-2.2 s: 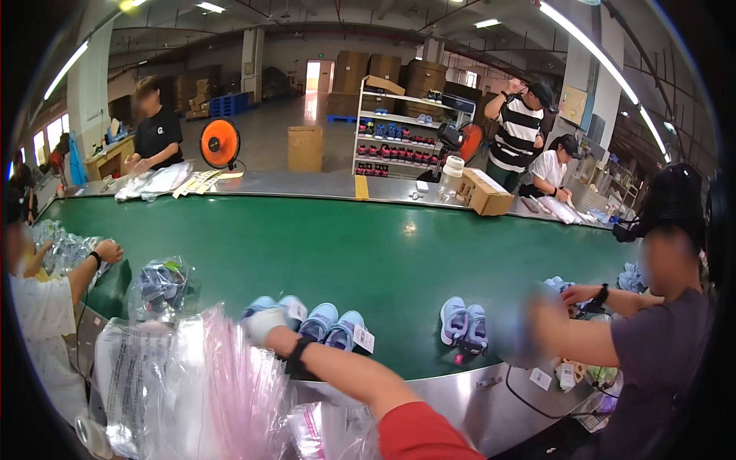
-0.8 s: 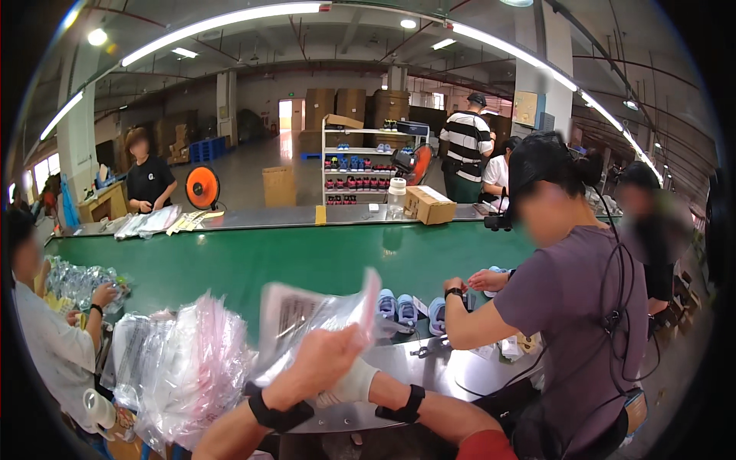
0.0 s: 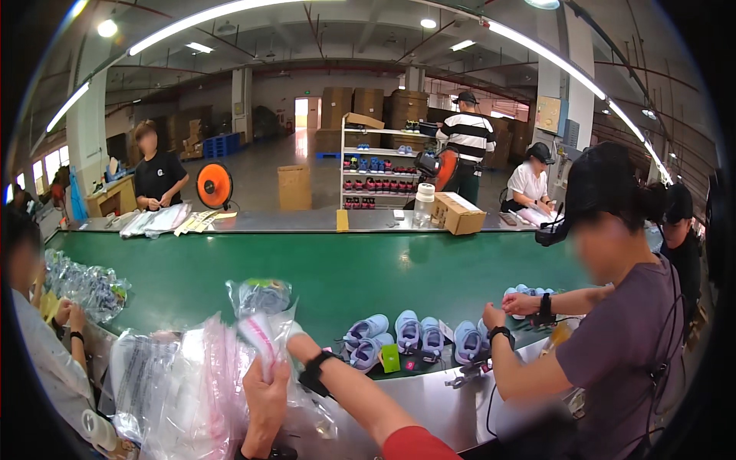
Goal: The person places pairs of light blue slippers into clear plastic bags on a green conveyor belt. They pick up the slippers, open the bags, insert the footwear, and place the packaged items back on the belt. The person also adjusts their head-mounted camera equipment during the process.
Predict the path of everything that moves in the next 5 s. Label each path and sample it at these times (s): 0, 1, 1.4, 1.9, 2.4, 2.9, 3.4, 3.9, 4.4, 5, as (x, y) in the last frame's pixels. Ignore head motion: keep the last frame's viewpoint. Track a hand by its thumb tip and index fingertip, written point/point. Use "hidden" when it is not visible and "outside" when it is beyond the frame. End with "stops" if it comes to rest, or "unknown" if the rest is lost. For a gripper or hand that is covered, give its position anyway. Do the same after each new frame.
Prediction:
pair of light blue slippers: (368, 342) (368, 342) (368, 342) (368, 342) (291, 346) (273, 346) (347, 311) (293, 435) (281, 398) (211, 330)
bunch of clear plastic bags: (274, 362) (336, 377) (259, 380) (236, 392) (230, 406) (236, 411) (262, 407) (289, 383) (284, 392) (238, 387)
clear plastic bag: hidden hidden (273, 377) (246, 396) (248, 409) (247, 418) (269, 416) (278, 410) (279, 399) (211, 330)
left hand: (266, 367)/(265, 366) (367, 419)/(357, 419) (278, 396)/(273, 404) (206, 392)/(208, 390) (196, 419)/(199, 427) (218, 415)/(219, 420) (234, 377)/(232, 386) (327, 381)/(322, 381) (322, 436)/(320, 432) (222, 377)/(225, 375)
right hand: (243, 343)/(246, 339) (321, 386)/(312, 374) (307, 412)/(307, 401) (265, 427)/(261, 422) (274, 367)/(286, 360) (270, 370)/(276, 357) (404, 301)/(371, 300) (320, 441)/(308, 422) (270, 379)/(272, 361) (246, 368)/(253, 374)

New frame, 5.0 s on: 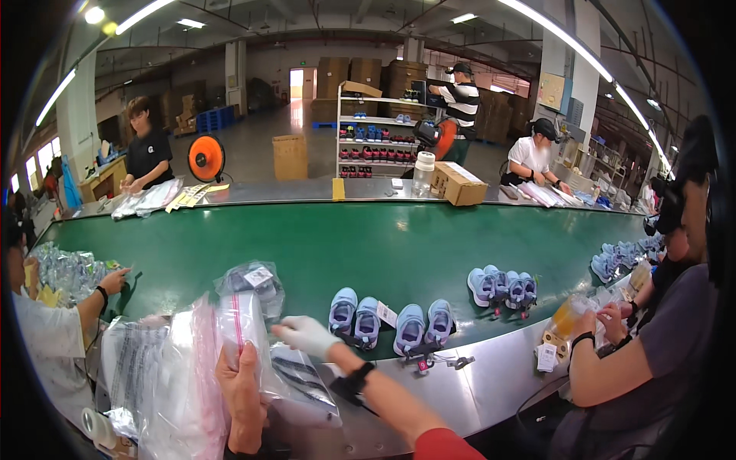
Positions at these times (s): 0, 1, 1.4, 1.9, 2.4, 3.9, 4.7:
pair of light blue slippers: (354, 317) (354, 317) (354, 317) (330, 309) (368, 386) (224, 317) (224, 317)
bunch of clear plastic bags: (267, 359) (313, 363) (263, 374) (273, 377) (306, 373) (280, 370) (359, 390)
clear plastic bag: hidden (336, 390) (292, 377) (303, 380) (330, 383) (224, 317) (224, 317)
left hand: (250, 347)/(253, 344) (297, 395)/(293, 407) (212, 365)/(213, 361) (247, 372)/(248, 383) (289, 344)/(288, 351) (273, 363)/(275, 369) (398, 458)/(411, 448)
right hand: (272, 333)/(278, 339) (298, 366)/(291, 364) (355, 325)/(346, 323) (318, 314)/(333, 312) (415, 382)/(406, 367) (314, 349)/(311, 353) (332, 399)/(329, 387)

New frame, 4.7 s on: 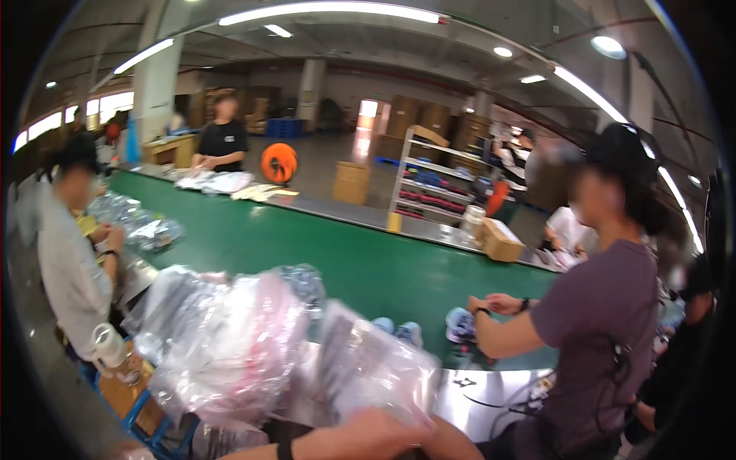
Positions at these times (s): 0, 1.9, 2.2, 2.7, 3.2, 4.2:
pair of light blue slippers: (398, 332) (414, 307) (380, 363) (358, 361) (374, 334) (356, 289)
bunch of clear plastic bags: (377, 370) (337, 367) (349, 343) (373, 353) (370, 329) (337, 359)
clear plastic bag: hidden (363, 367) (375, 361) (361, 360) (384, 328) (356, 288)
left hand: (392, 434)/(406, 427) (313, 336)/(306, 350) (369, 357)/(361, 362) (373, 379)/(371, 375) (377, 364)/(368, 365) (299, 317)/(304, 318)
right hand: (351, 377)/(352, 366) (442, 320)/(425, 314) (366, 390)/(377, 382) (367, 380)/(369, 366) (355, 335)/(360, 329) (397, 372)/(402, 371)

